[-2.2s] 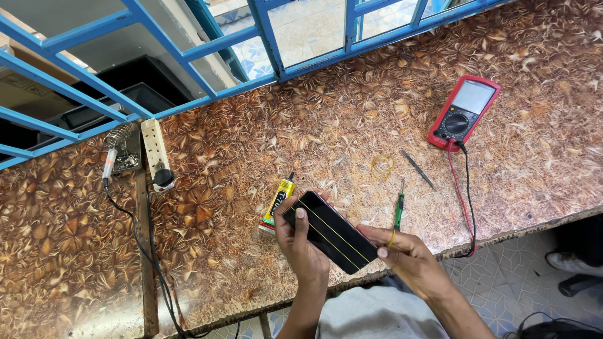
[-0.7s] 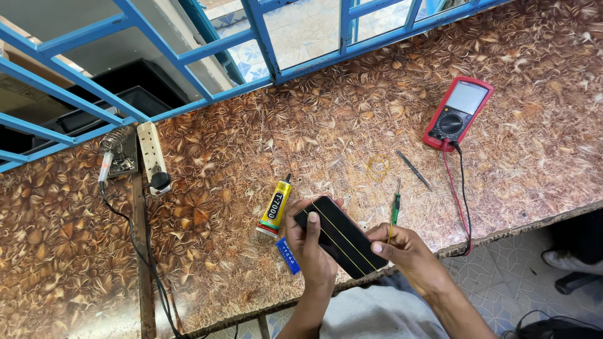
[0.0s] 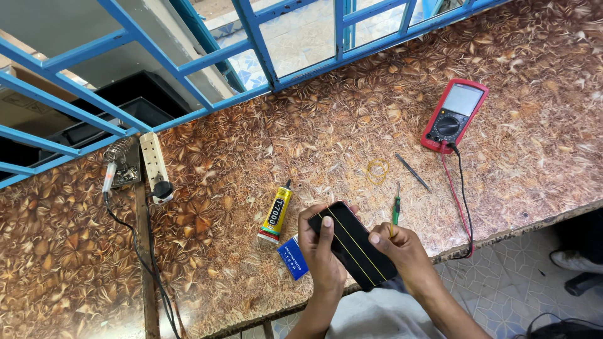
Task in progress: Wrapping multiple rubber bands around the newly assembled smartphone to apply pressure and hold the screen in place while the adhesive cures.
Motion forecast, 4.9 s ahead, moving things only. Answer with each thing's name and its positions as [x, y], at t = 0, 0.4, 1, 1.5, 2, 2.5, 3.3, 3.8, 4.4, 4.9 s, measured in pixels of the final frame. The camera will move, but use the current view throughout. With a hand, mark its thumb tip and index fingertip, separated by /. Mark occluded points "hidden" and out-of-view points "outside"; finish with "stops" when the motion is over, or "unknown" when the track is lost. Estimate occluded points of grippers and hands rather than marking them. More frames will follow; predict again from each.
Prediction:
black smartphone with yellow rubber band: [352, 246] [359, 249] [356, 249] [355, 250] [367, 254] [372, 255] [362, 245] [360, 246] [355, 271] [358, 275]
yellow rubber band: [389, 230] [389, 229] [388, 226] [386, 227] [392, 223] [390, 220] [386, 216] [390, 222] [393, 229] [395, 236]
left hand: [328, 219]/[324, 210] [338, 223]/[333, 212] [338, 228]/[333, 217] [338, 230]/[333, 219] [351, 230]/[349, 219] [367, 238]/[369, 227] [364, 238]/[364, 219] [360, 241]/[359, 221] [362, 250]/[360, 211] [363, 254]/[362, 216]
right hand: [370, 235]/[388, 250] [372, 233]/[393, 247] [369, 230]/[384, 245] [369, 233]/[380, 245] [379, 226]/[378, 239] [387, 217]/[371, 221] [372, 219]/[372, 229] [382, 217]/[365, 226] [379, 242]/[373, 243] [382, 252]/[382, 257]

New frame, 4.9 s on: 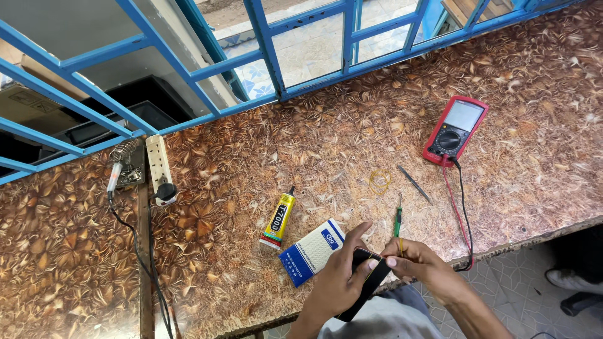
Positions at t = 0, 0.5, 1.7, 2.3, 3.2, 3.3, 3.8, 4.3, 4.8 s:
left hand: [371, 260]/[368, 224] [378, 264]/[377, 225] [382, 268]/[384, 231] [380, 261]/[381, 221] [375, 257]/[371, 216] stops
right hand: [387, 261]/[386, 266] [388, 261]/[392, 268] [391, 262]/[402, 271] [391, 257]/[400, 266] [388, 253]/[393, 264] [391, 256]/[387, 263] [390, 250]/[383, 259] [393, 253]/[385, 260] [392, 253]/[388, 264]

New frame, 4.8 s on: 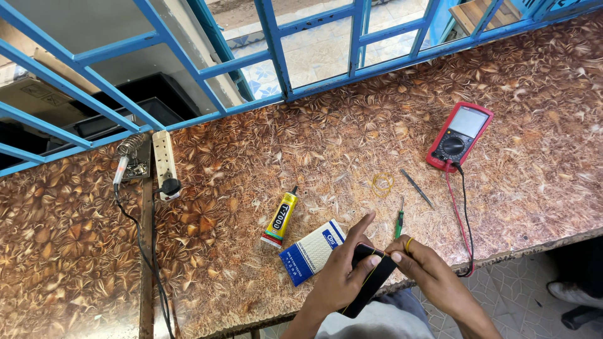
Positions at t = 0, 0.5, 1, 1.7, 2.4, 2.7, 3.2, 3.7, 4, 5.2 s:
black smartphone with yellow rubber band: [367, 280] [366, 277] [365, 277] [368, 281] [369, 279] [376, 285] [375, 289] [377, 293] [379, 296] [389, 279]
left hand: [375, 256]/[372, 215] [374, 253]/[369, 214] [373, 255]/[368, 212] [378, 258]/[375, 216] [377, 258]/[371, 212] [388, 264]/[380, 214] [389, 262]/[377, 212] [392, 264]/[377, 215] [395, 268]/[378, 217] [395, 265]/[395, 267]
right hand: [394, 254]/[389, 266] [394, 254]/[383, 260] [393, 259]/[383, 259] [391, 258]/[394, 264] [401, 251]/[383, 248] [392, 249]/[381, 251] [376, 248]/[384, 256] [385, 253]/[379, 254] [384, 258]/[381, 256] [408, 251]/[382, 248]

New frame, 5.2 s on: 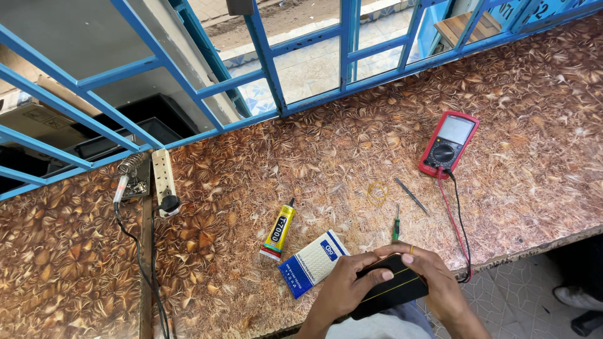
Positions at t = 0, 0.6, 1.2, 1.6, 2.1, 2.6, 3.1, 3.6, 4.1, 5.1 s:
black smartphone with yellow rubber band: [386, 285] [387, 288] [384, 291] [381, 290] [381, 278] [382, 275] [382, 279] [384, 277] [385, 281] [375, 233]
yellow rubber band: [411, 249] [418, 251] [415, 252] [412, 249] [412, 240] [412, 239] [412, 239] [413, 240] [416, 239] [440, 239]
left hand: [391, 271]/[391, 273] [395, 273]/[392, 275] [392, 275]/[389, 279] [391, 272]/[388, 278] [386, 261]/[387, 263] [386, 262]/[381, 266] [387, 266]/[377, 272] [387, 264]/[381, 268] [389, 267]/[386, 268] [345, 232]/[323, 212]
right hand: [404, 257]/[379, 255] [405, 261]/[387, 260] [400, 258]/[386, 263] [399, 257]/[386, 262] [399, 249]/[383, 244] [411, 234]/[386, 243] [395, 245]/[385, 249] [404, 253]/[385, 247] [392, 248]/[398, 257] [432, 233]/[415, 228]

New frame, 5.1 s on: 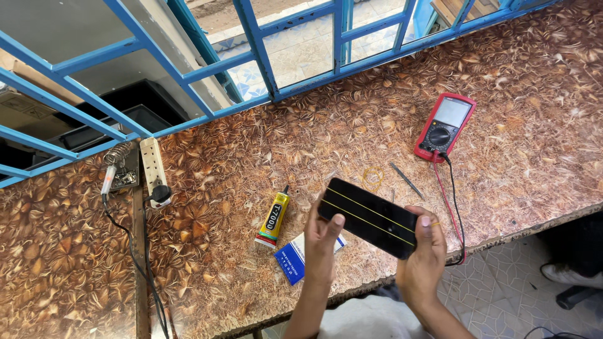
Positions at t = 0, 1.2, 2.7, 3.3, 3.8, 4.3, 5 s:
black smartphone with yellow rubber band: [369, 218] [341, 228] [343, 223] [342, 225] [335, 224] [336, 222] [341, 225]
yellow rubber band: [435, 223] [406, 238] [392, 229] [392, 233] stops
left hand: [339, 219]/[316, 198] [320, 207]/[344, 193] [349, 212]/[358, 201] [348, 215]/[356, 203] [341, 213]/[348, 203] [340, 209]/[349, 199] [348, 213]/[355, 204]
right hand: [427, 217]/[410, 212] [393, 244]/[378, 231] [377, 239]/[376, 239] [374, 240]/[382, 251] [372, 245]/[370, 242] [377, 244]/[367, 244] [373, 242]/[378, 253]

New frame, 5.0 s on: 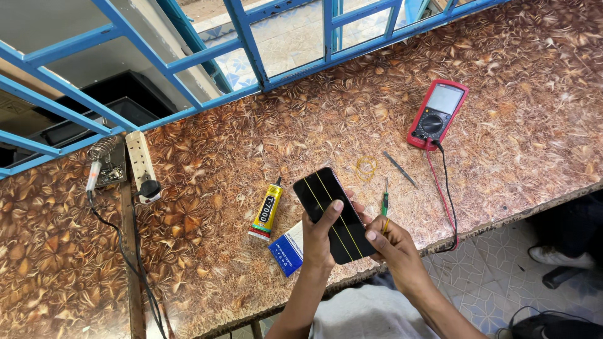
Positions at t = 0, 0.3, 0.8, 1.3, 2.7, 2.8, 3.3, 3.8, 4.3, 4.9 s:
black smartphone with yellow rubber band: [334, 216] [343, 221] [348, 224] [351, 224] [350, 216] stops
yellow rubber band: [385, 225] [388, 223] [389, 217] [393, 217] [388, 212] [383, 212] [382, 211] [379, 214] [381, 215] [385, 212]
left hand: [341, 203]/[348, 193] [351, 210]/[358, 199] [359, 214]/[362, 204] [362, 216]/[367, 206] [360, 206]/[365, 197] [352, 206]/[359, 197] [354, 206]/[361, 198] [350, 206]/[359, 199] [354, 206]/[361, 199] [357, 208]/[365, 200]
right hand: [367, 231]/[373, 242] [370, 222]/[370, 233] [371, 220]/[373, 228] [374, 219]/[382, 231] [372, 214]/[376, 225] [368, 221]/[366, 219] [370, 218]/[374, 224] [369, 228]/[364, 220] [370, 230]/[362, 216] [371, 227]/[370, 220]

